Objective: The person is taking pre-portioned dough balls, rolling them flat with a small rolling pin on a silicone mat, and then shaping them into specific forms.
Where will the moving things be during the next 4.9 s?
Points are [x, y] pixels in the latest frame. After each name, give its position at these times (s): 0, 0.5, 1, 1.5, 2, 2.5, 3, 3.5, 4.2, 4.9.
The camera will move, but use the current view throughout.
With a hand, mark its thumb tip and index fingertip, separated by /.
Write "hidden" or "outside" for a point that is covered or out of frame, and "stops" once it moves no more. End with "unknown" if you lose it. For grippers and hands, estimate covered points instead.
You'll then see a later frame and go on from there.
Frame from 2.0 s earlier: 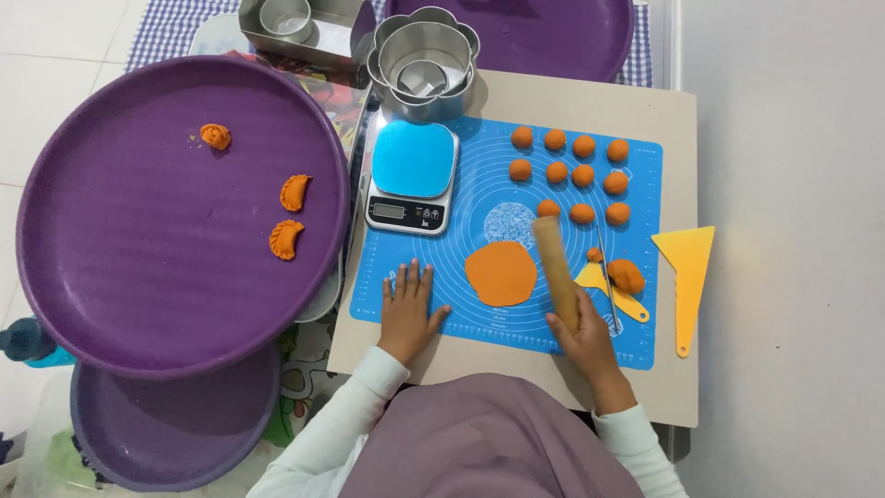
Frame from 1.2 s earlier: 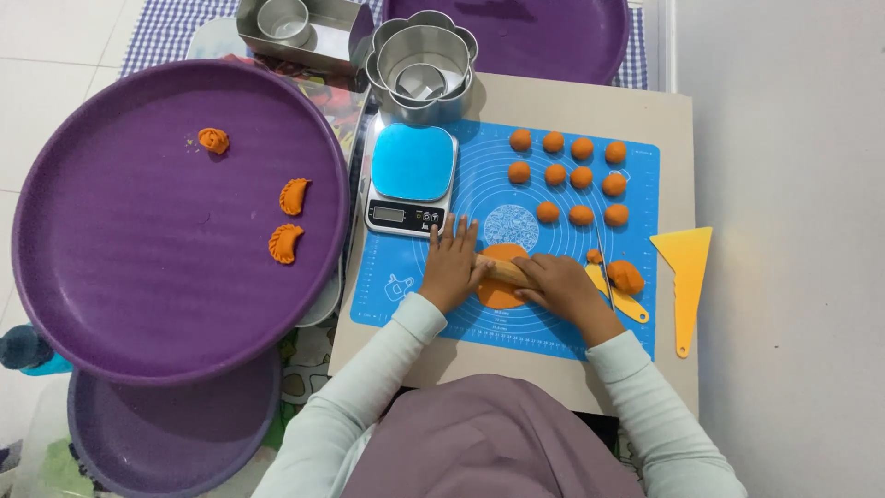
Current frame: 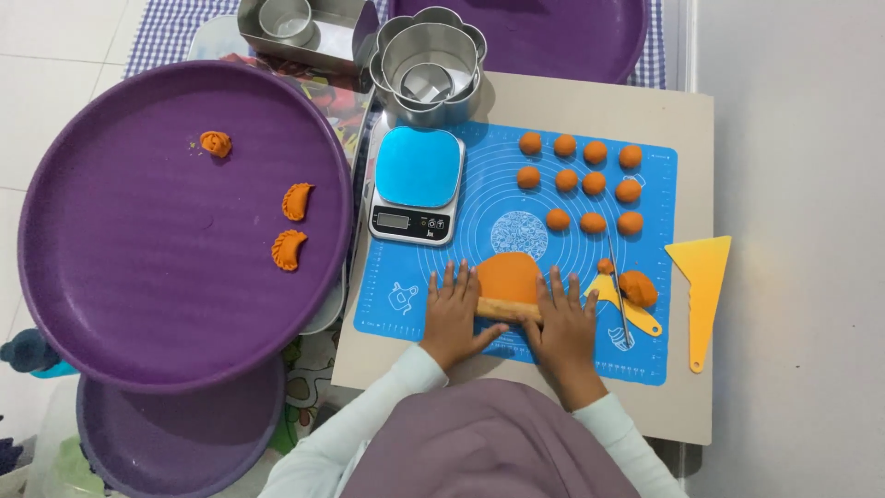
small wooden rolling pin: [509, 310] [507, 295] [513, 283] [507, 321] [667, 202] [673, 196] [658, 192] stops
left hand: [509, 331]/[474, 271] [507, 316]/[482, 247] [513, 285]/[489, 213] [502, 370]/[476, 292] [441, 301]/[405, 256] [445, 305]/[411, 257] stops
right hand: [517, 314]/[537, 278] [527, 285]/[543, 249] [528, 255]/[563, 216] [522, 338]/[531, 302] [649, 252]/[679, 234] [655, 228]/[685, 203] [644, 228]/[670, 203] [656, 240]/[683, 213] [565, 299]/[560, 281] [597, 283]/[587, 255]

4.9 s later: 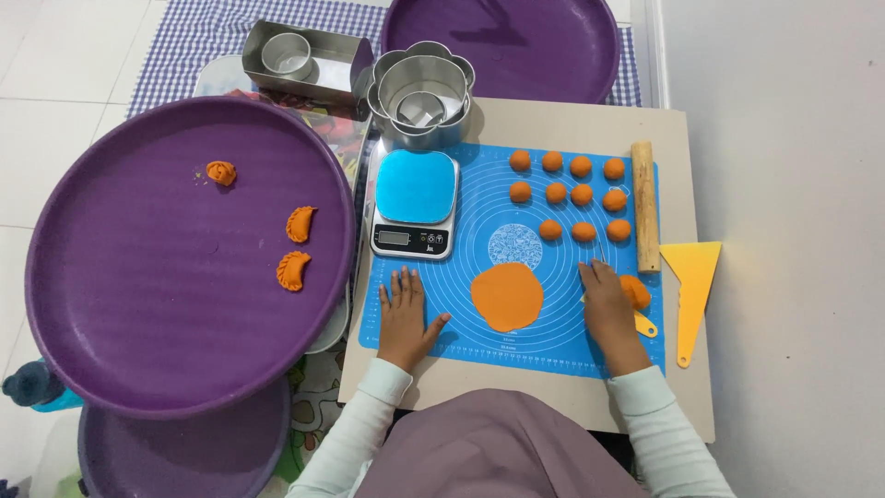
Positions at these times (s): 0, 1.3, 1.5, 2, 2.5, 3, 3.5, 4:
small piece of orange dough: hidden [598, 269] [597, 266] [631, 254] [646, 264] [500, 315] [497, 318] [480, 313]
left hand: [451, 313]/[417, 273] [450, 314]/[417, 274] [450, 315]/[417, 274] [449, 315]/[417, 275] [441, 313]/[415, 274] [503, 330]/[497, 294] [494, 315]/[499, 308] [472, 304]/[488, 302]
right hand: [593, 290]/[582, 265] [594, 271]/[599, 263] [593, 266]/[594, 261] [629, 257]/[622, 246] [642, 258]/[635, 257] [515, 308]/[499, 300] [499, 329]/[497, 314] [507, 344]/[500, 328]

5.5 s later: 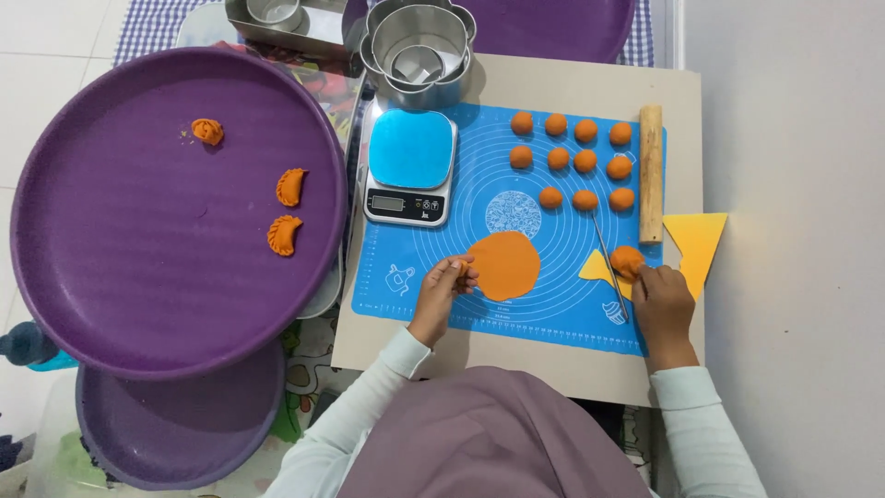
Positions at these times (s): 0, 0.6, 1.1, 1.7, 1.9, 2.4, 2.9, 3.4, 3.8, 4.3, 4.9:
small piece of orange dough: [463, 266] [465, 267] [466, 268] [468, 267] [469, 267] [465, 267] [465, 265] [481, 271] [504, 298] [493, 293] [495, 295]
left hand: [457, 262]/[472, 258] [458, 264]/[474, 260] [459, 266]/[475, 262] [461, 262]/[477, 263] [463, 264]/[477, 264] [458, 266]/[474, 261] [457, 265]/[473, 260] [479, 271]/[490, 265] [503, 295]/[515, 283] [495, 292]/[506, 293] [505, 302]/[513, 293]
right hand: [641, 273]/[639, 273] [648, 274]/[641, 272] [652, 280]/[641, 272] [644, 289]/[652, 274] [643, 286]/[650, 274] [645, 278]/[645, 274] [662, 288]/[647, 277] [636, 289]/[644, 272] [507, 300]/[508, 293] [505, 295]/[492, 290] [500, 295]/[502, 290]

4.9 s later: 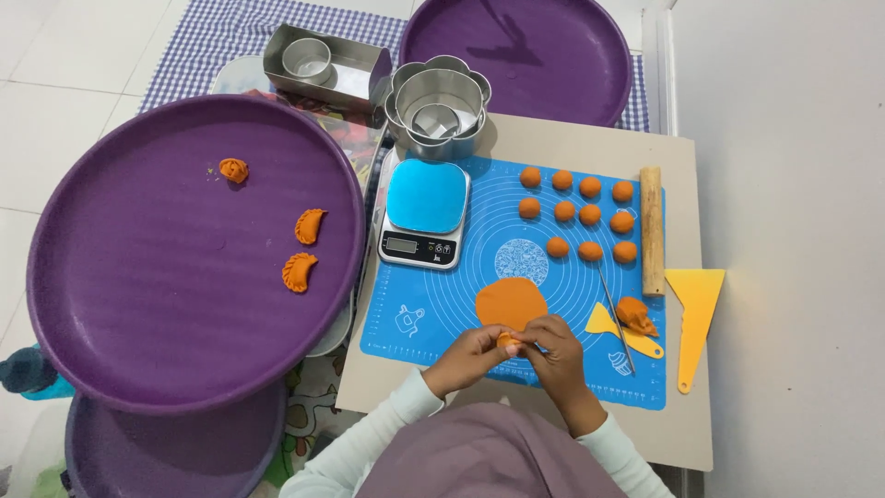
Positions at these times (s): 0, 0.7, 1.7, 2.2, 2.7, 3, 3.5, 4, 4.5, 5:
small piece of orange dough: [507, 340] [476, 320] [473, 312] [484, 319] [499, 328] [509, 335] [513, 324] [514, 329] [547, 315] [541, 317]
left hand: [518, 348]/[526, 339] [477, 318]/[488, 323] [471, 311]/[485, 317] [495, 331]/[498, 313] [505, 323]/[514, 336] [510, 326]/[515, 351] [511, 315]/[517, 313] [495, 313]/[531, 342] [495, 320]/[516, 321] [497, 319]/[515, 318]
right hand: [512, 341]/[514, 335] [604, 301]/[603, 302] [626, 314]/[631, 309] [616, 307]/[624, 307] [494, 353]/[499, 313] [497, 342]/[493, 317] [508, 321]/[495, 328] [505, 339]/[496, 311] [557, 310]/[535, 322] [546, 314]/[529, 307]

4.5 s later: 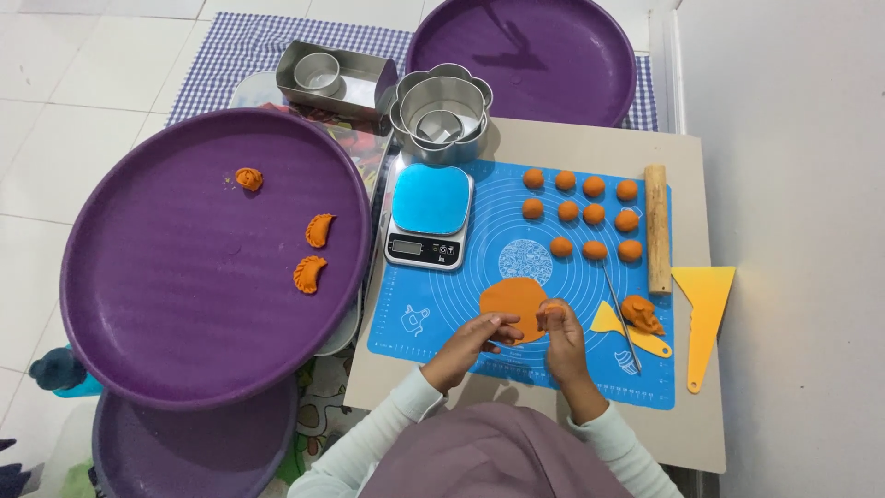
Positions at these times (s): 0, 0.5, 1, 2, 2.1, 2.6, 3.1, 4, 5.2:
small piece of orange dough: [549, 311] [544, 314] [536, 311] [540, 318] [540, 319] [541, 316] [547, 319] [514, 328] [509, 335]
left hand: [496, 316]/[518, 318] [499, 315]/[517, 315] [495, 315]/[513, 314] [496, 316]/[514, 315] [494, 317]/[511, 317] [494, 316]/[511, 314] [494, 317]/[511, 316] [507, 325]/[515, 309] [502, 327]/[509, 349]
right hand: [558, 307]/[537, 319] [548, 311]/[532, 304] [544, 309]/[529, 310] [538, 316]/[529, 309] [546, 314]/[524, 307] [558, 307]/[529, 311] [551, 310]/[537, 315] [505, 333]/[502, 316] [492, 345]/[489, 313]

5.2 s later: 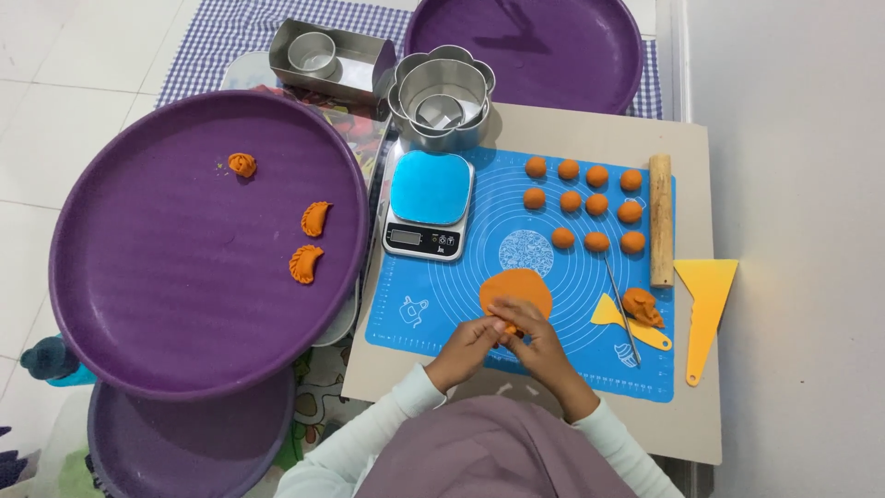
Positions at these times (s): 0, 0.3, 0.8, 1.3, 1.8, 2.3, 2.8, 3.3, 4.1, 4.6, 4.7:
left hand: [503, 321]/[509, 343] [499, 316]/[516, 326] [500, 315]/[510, 306] [502, 322]/[507, 320] [513, 329]/[514, 336] [513, 314]/[510, 337] [506, 328]/[518, 338] [510, 328]/[510, 343] [507, 331]/[500, 314] [504, 332]/[510, 318] [500, 327]/[505, 321]
right hand: [492, 339]/[489, 306] [497, 314]/[485, 305] [492, 323]/[492, 290] [510, 329]/[494, 298] [502, 338]/[498, 299] [485, 338]/[490, 310] [504, 340]/[491, 324] [480, 349]/[484, 307] [516, 320]/[502, 328] [510, 326]/[498, 291] [506, 330]/[496, 293]

